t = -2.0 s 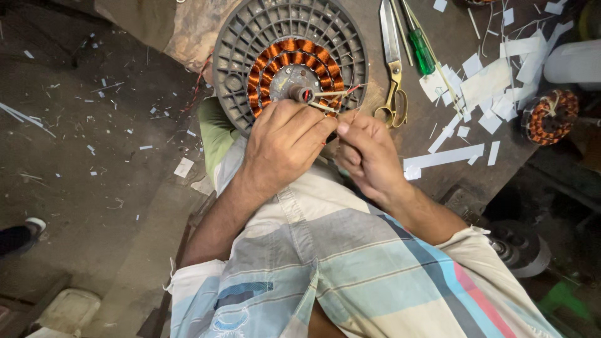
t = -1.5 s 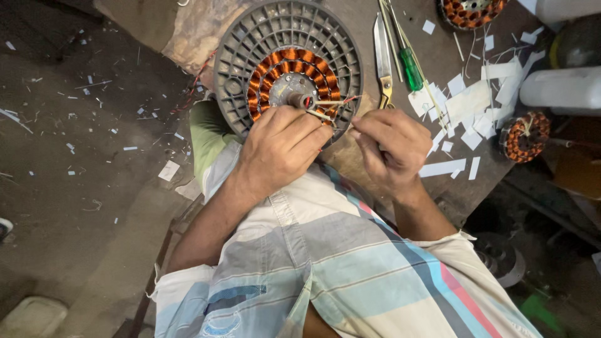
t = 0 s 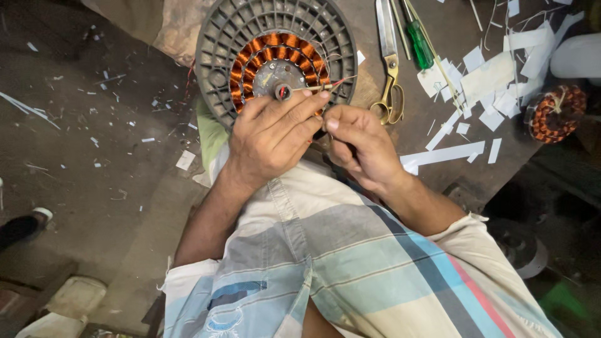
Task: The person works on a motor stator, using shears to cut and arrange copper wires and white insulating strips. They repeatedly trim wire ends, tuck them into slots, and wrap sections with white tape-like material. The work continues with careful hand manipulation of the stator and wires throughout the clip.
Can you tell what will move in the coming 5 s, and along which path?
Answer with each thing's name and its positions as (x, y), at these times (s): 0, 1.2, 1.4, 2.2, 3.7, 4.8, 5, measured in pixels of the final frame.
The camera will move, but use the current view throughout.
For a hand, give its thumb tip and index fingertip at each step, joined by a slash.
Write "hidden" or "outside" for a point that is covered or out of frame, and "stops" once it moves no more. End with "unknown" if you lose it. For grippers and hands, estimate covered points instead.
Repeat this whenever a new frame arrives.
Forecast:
thin copper lead wire: (325, 120) (325, 129) (326, 133) (333, 124) stops
right hand: (328, 135)/(332, 124) (328, 122)/(331, 117) (332, 133)/(335, 126) (348, 126)/(346, 118) (333, 133)/(340, 122) (341, 126)/(344, 119) (339, 128)/(341, 120)

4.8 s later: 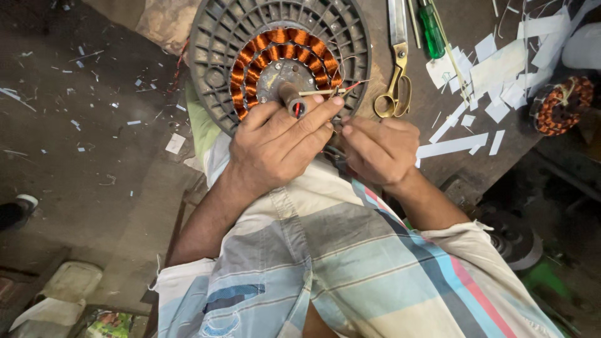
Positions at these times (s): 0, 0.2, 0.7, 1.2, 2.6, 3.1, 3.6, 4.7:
right hand: (346, 129)/(350, 124) (343, 131)/(347, 124) (344, 130)/(353, 129) (347, 134)/(348, 130) (341, 133)/(358, 128) (355, 134)/(350, 138) (348, 127)/(353, 130) (347, 127)/(354, 128)

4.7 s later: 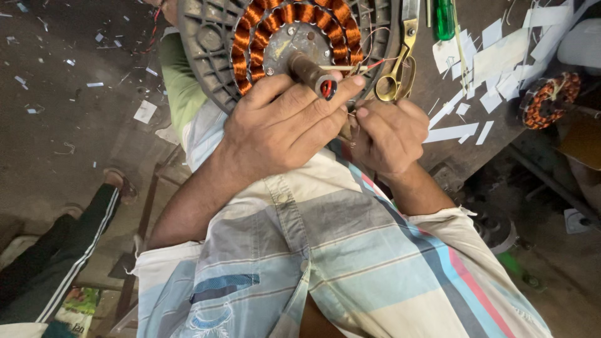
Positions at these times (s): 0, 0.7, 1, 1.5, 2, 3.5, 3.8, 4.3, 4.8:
thin copper lead wire: (351, 116) (352, 117) (351, 118) (348, 116) (349, 121) (380, 124) (386, 116) (381, 125) (378, 124)
left hand: (335, 110)/(335, 107) (336, 109)/(333, 109) (335, 113)/(334, 109) (342, 118)/(336, 108) (336, 111)/(335, 110) (360, 131)/(377, 118) (360, 131)/(378, 123) (358, 132)/(373, 121) (370, 134)/(366, 128)
right hand: (353, 111)/(364, 113) (355, 109)/(363, 117) (363, 126)/(362, 122) (356, 119)/(361, 117) (349, 112)/(360, 119) (377, 128)/(391, 117) (379, 127)/(398, 112) (387, 130)/(393, 129) (390, 111)/(397, 115)

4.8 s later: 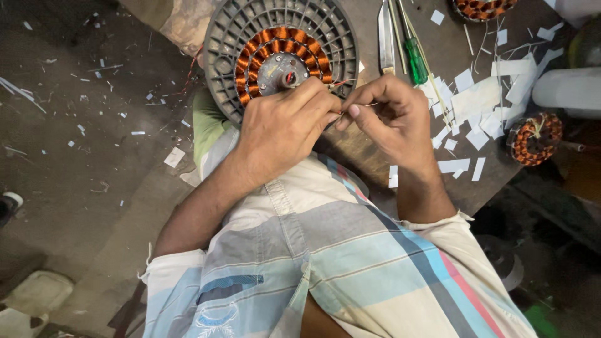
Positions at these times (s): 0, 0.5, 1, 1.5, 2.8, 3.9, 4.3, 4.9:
thin copper lead wire: (344, 113) (346, 107) (345, 118) (345, 122) (346, 117) (343, 127) (344, 123) (344, 122)
left hand: (337, 117)/(331, 111) (332, 116)/(342, 105) (334, 122)/(337, 108) (334, 129)/(334, 117) (330, 128)/(333, 117) (328, 134)/(335, 120) stops
right hand: (355, 106)/(360, 108) (352, 94)/(356, 98) (347, 122)/(353, 123) (359, 111)/(367, 112) (348, 117)/(350, 118) (342, 138)/(347, 135) (343, 123)/(350, 126) (347, 123)/(360, 119)

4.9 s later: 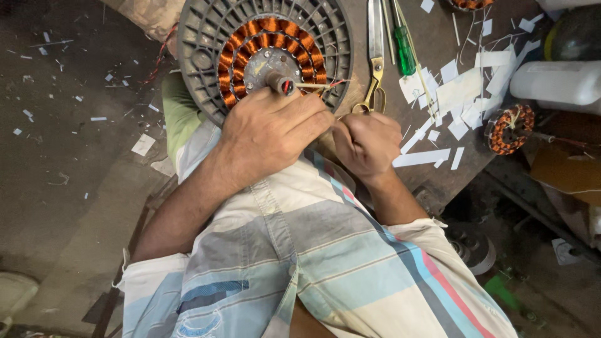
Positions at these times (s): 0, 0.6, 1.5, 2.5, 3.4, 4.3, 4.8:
thin copper lead wire: (336, 118) (338, 122) (337, 115) (332, 126) (329, 128) (334, 125) (339, 125)
right hand: (338, 117)/(353, 115) (344, 122)/(350, 109) (331, 121)/(340, 120) (334, 131)/(333, 126) (327, 131)/(329, 126) (339, 124)/(340, 119) (342, 127)/(348, 123)

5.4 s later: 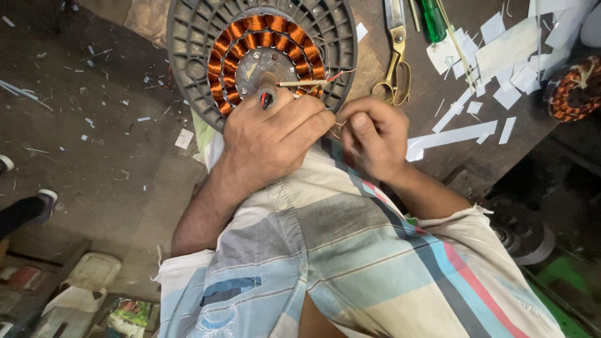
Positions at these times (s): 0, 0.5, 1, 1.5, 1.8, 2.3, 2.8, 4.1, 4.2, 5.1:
thin copper lead wire: (340, 123) (338, 121) (340, 124) (338, 124) (339, 123) (339, 123) (338, 123) (334, 136) (330, 141) (335, 143)
left hand: (319, 126)/(329, 117) (318, 127)/(329, 116) (320, 125)/(330, 115) (316, 124)/(330, 116) (314, 124)/(327, 116) (317, 124)/(328, 117) (316, 125)/(329, 116) (310, 137)/(323, 130) (308, 142)/(319, 133) (320, 139)/(326, 133)
right hand: (345, 117)/(349, 110) (335, 134)/(340, 119) (339, 122)/(346, 117) (339, 127)/(345, 115) (336, 123)/(353, 122) (340, 130)/(347, 119) (349, 127)/(353, 121) (358, 141)/(372, 133) (399, 175)/(418, 168) (462, 175)/(481, 155)

